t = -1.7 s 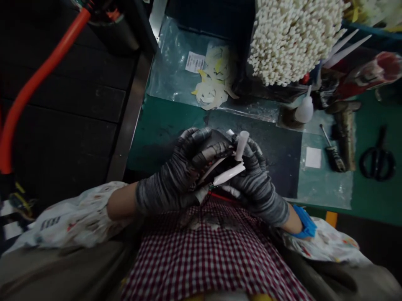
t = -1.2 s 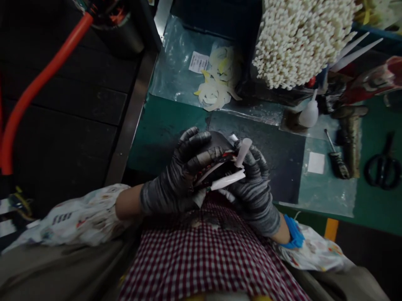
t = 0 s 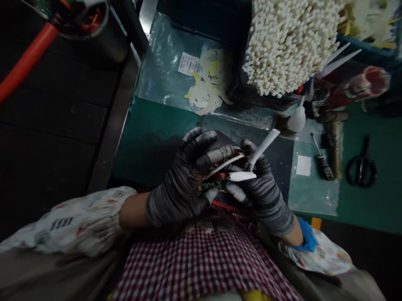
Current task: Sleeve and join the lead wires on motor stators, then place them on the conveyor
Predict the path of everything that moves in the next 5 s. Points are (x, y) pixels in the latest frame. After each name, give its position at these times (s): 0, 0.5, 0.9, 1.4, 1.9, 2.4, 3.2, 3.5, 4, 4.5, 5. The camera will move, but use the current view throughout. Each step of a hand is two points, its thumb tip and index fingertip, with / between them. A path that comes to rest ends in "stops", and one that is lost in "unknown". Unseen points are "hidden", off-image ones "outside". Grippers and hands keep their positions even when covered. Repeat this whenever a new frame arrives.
motor stator with orange cable and white sleeves: (221, 165) (202, 139) (204, 139) (203, 141) (207, 140) (202, 140) (204, 141) (203, 140) (201, 140) (203, 143) (204, 142)
thin white lacing string: hidden hidden hidden (281, 126) (225, 181) (211, 138) (215, 163) (215, 154) (216, 146) hidden hidden
left hand: (220, 185)/(235, 153) (200, 145)/(205, 105) (198, 165)/(208, 157) (190, 162)/(206, 158) (210, 164)/(207, 158) (212, 162)/(212, 161) (214, 165)/(210, 161) (210, 164)/(210, 161) (204, 162)/(206, 162) (178, 153)/(196, 159) (198, 163)/(192, 158)
right hand: (225, 182)/(222, 164) (208, 151)/(204, 142) (265, 119)/(279, 102) (378, 137)/(398, 142) (260, 209)/(238, 200) (208, 151)/(207, 149) (217, 159)/(211, 153) (210, 176)/(203, 168) (219, 124)/(206, 120) (211, 128)/(203, 118) (247, 142)/(242, 129)

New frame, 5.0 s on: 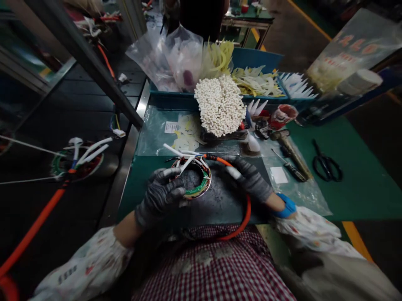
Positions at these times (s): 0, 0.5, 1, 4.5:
left hand: (191, 195)/(185, 192) (198, 193)/(190, 194) (199, 193)/(191, 194) (199, 200)/(194, 193)
right hand: (223, 168)/(217, 160) (229, 132)/(231, 130) (233, 132)/(235, 128) (220, 224)/(212, 216)

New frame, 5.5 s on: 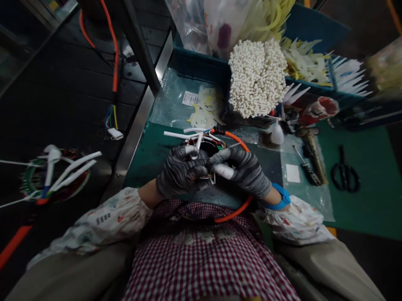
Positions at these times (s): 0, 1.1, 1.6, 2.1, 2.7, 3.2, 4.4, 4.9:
motor stator with orange cable and white sleeves: (205, 157) (204, 155) (204, 156) (215, 172) (220, 177) (237, 169) (241, 163) (229, 170)
small white glue bottle: (276, 134) hidden (286, 129) (229, 200) (234, 207) (258, 196) (301, 145) (288, 135)
thin white lacing string: (212, 176) (235, 142) (210, 176) (220, 215) (227, 221) (241, 213) (233, 206) (216, 207)
left hand: (211, 180)/(205, 172) (199, 179)/(203, 173) (200, 150)/(201, 136) (209, 176)/(209, 148) (215, 189)/(224, 171) (249, 167)/(251, 152) (240, 173)/(251, 148) (210, 168)/(235, 144)
right hand: (210, 165)/(209, 164) (259, 136)/(253, 134) (281, 134)/(280, 131) (224, 206)/(223, 190) (222, 208)/(217, 199) (244, 195)/(246, 195) (298, 149)/(294, 140) (275, 163)/(278, 150)

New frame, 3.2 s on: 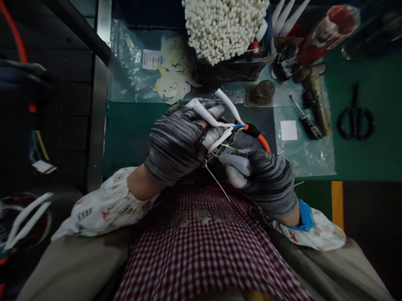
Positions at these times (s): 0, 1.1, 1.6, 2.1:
motor stator with orange cable and white sleeves: (210, 136) (216, 129) (203, 139) (194, 143)
small white glue bottle: (237, 163) (295, 91) (277, 79) (277, 79)
thin white lacing string: (218, 183) (211, 178) (192, 181) (183, 179)
left hand: (221, 131)/(225, 112) (217, 141)/(227, 108) (186, 142)/(199, 105) (172, 146)/(179, 130)
right hand: (223, 165)/(227, 164) (291, 96)/(287, 86) (258, 121)/(262, 103) (210, 161)/(202, 159)

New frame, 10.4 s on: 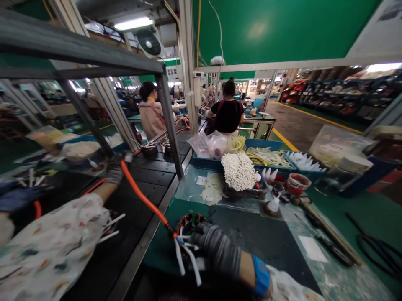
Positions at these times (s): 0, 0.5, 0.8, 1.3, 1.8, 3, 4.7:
motor stator with orange cable and white sleeves: (191, 229) (203, 236) (211, 240) (221, 241) (221, 242) (224, 237) hidden
right hand: (186, 272)/(182, 244) (231, 208)/(224, 200) (248, 257)/(240, 235) (242, 235)/(236, 226) (232, 249)/(228, 254) (258, 275)/(247, 258) unknown

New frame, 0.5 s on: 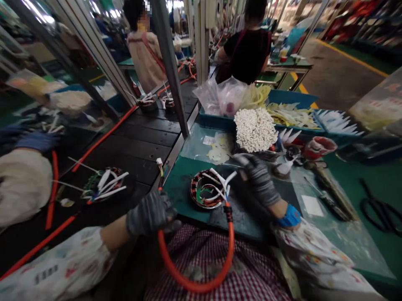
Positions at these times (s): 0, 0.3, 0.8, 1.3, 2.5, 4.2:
motor stator with orange cable and white sleeves: (208, 189) (215, 193) (225, 194) (224, 195) (230, 194) hidden
left hand: (180, 216)/(168, 215) (204, 237)/(201, 237) (202, 190)/(214, 199) (214, 195)/(216, 198) (255, 197)/(261, 193) (212, 145)/(211, 141)
right hand: (239, 168)/(232, 160) (250, 209)/(244, 191) (246, 191)/(240, 183) (235, 201)/(230, 204) (262, 226)/(254, 213) unknown

